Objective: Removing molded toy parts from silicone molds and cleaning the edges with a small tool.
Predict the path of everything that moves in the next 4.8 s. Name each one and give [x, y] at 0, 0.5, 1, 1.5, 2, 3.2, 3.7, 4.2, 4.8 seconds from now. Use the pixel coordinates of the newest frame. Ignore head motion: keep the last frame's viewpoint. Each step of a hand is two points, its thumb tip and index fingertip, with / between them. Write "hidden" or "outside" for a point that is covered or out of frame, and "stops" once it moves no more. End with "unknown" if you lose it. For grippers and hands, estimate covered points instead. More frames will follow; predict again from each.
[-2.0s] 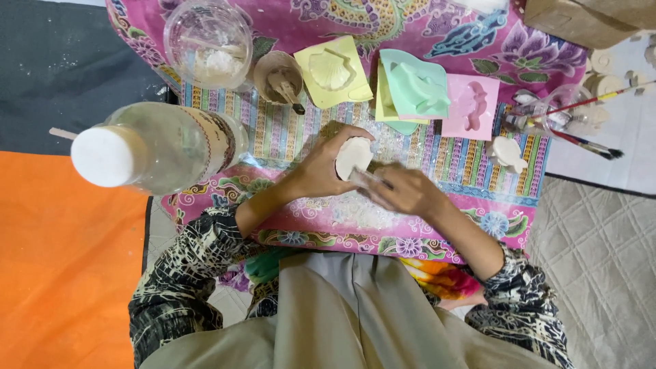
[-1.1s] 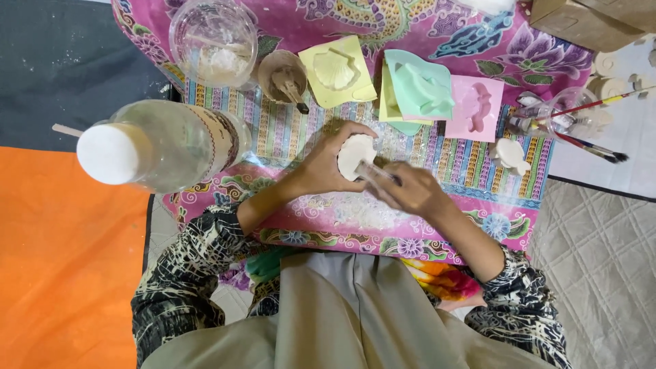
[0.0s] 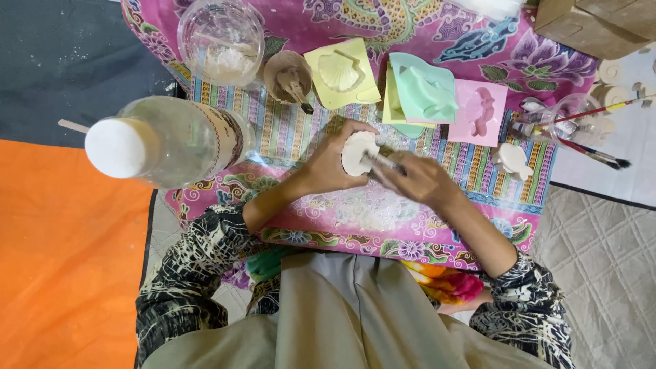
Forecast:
white shell-shaped plaster cast: [358, 153] [360, 153] [359, 154] [357, 164] [347, 180] [349, 180] [348, 180] [359, 165] [364, 162]
folded piece of sandpaper: [381, 161] [375, 174] [384, 158] [373, 183] [368, 176] [364, 189] [371, 176] [374, 181] [381, 171]
left hand: [364, 174]/[374, 132] [371, 176]/[375, 134] [363, 174]/[374, 135] [366, 184]/[369, 139] [367, 192]/[356, 153] [369, 197]/[352, 154] [364, 194]/[352, 154] [371, 181]/[361, 138] [379, 179]/[371, 135]
right hand: [378, 173]/[379, 163] [373, 181]/[376, 175] [378, 164]/[382, 159] [372, 189]/[372, 185] [371, 184]/[372, 182] [363, 192]/[367, 190] [372, 184]/[367, 178] [378, 187]/[377, 183] [378, 179]/[378, 174]

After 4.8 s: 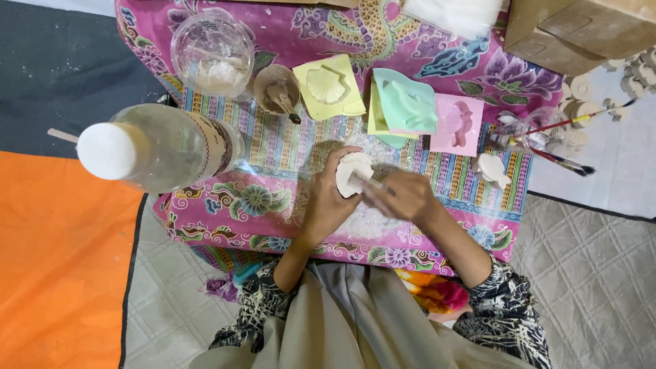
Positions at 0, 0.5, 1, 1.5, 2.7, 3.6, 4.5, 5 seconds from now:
folded piece of sandpaper: [369, 182] [365, 188] [362, 192] [359, 192] [364, 174] [364, 183] [358, 193] [365, 175]
left hand: [367, 190]/[359, 148] [359, 188]/[351, 149] [358, 189]/[350, 150] [352, 192]/[348, 151] [357, 189]/[350, 150] [359, 188]/[349, 149] [355, 189]/[347, 152] [360, 189]/[349, 149]

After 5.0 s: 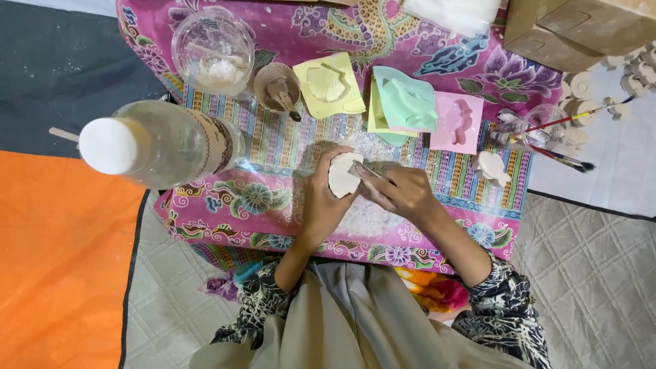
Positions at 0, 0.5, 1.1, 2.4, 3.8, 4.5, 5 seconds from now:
folded piece of sandpaper: [366, 172] [355, 195] [358, 194] [361, 191] [360, 189] [365, 184] [366, 182]
right hand: [368, 179]/[362, 177] [360, 199]/[357, 196] [362, 200]/[363, 200] [366, 196]/[361, 194] [360, 191]/[356, 187] [360, 188]/[362, 183] [363, 187]/[367, 186]

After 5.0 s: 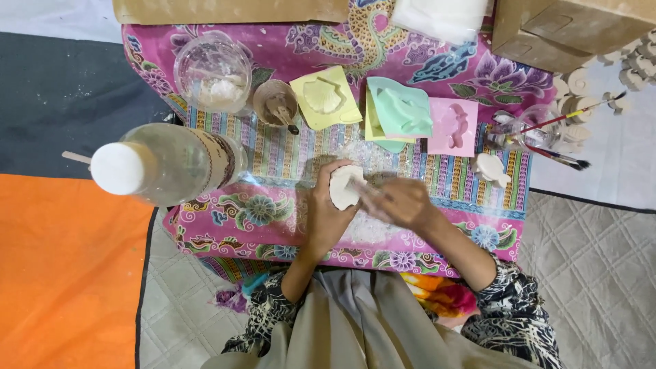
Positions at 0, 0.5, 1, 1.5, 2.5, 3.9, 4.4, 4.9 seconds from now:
white shell-shaped plaster cast: [346, 187] [347, 187] [348, 187] [346, 187] [324, 177] stops
folded piece of sandpaper: [367, 189] [363, 193] [367, 178] [369, 166] [366, 172] [361, 175] stops
left hand: [360, 199]/[350, 160] [362, 197]/[349, 160] [363, 197]/[349, 161] [361, 196]/[346, 159] [357, 182]/[313, 152] stops
right hand: [364, 194]/[368, 192] [361, 196]/[369, 195] [369, 188]/[369, 188] [388, 169]/[378, 175] [364, 193]/[360, 149] [365, 195]/[357, 158] [367, 185]/[363, 172] [373, 184]/[367, 186]

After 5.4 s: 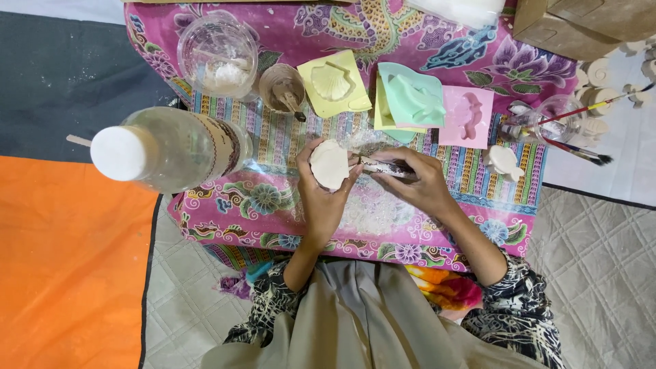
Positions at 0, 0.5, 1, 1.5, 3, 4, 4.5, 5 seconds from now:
white shell-shaped plaster cast: [330, 164] [332, 164] [337, 168] [356, 173] [358, 177] [358, 174] [361, 178] [366, 179]
folded piece of sandpaper: [378, 166] [376, 161] [381, 160] [406, 159] [403, 185] [407, 182] [403, 173] [402, 186]
left hand: [360, 168]/[319, 139] [366, 168]/[325, 139] [369, 173]/[331, 140] [377, 178]/[358, 138] [369, 184]/[358, 144] [373, 189]/[353, 144] [374, 192]/[360, 149] [391, 220]/[368, 158]
right hand: [379, 174]/[375, 156] [378, 171]/[372, 164] [373, 183]/[372, 141] [387, 170]/[383, 160] [376, 194]/[368, 155] [373, 192]/[384, 181] [367, 186]/[386, 163] [369, 197]/[376, 164]

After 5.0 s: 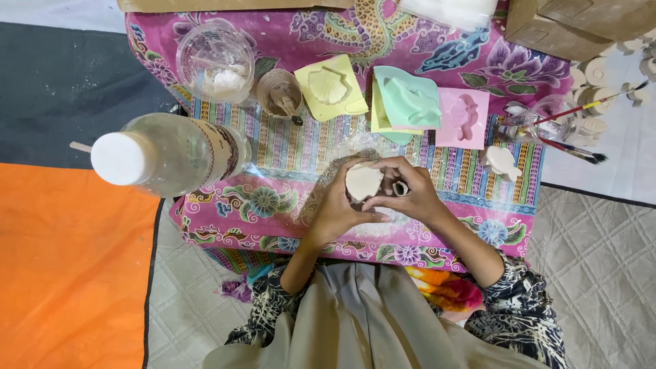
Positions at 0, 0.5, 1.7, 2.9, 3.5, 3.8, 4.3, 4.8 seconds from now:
white shell-shaped plaster cast: [364, 181] [361, 187] [351, 178] stops
folded piece of sandpaper: [400, 188] [418, 171] [399, 161] [368, 165] [355, 193] [363, 181] stops
left hand: [389, 221]/[366, 160] [382, 218]/[373, 167] [376, 189]/[359, 151] [367, 190]/[359, 154] stops
right hand: [367, 199]/[373, 166] [391, 163]/[389, 169] [395, 173]/[400, 146] [376, 175]/[371, 167] [362, 193]/[360, 190] [369, 190]/[369, 189] stops

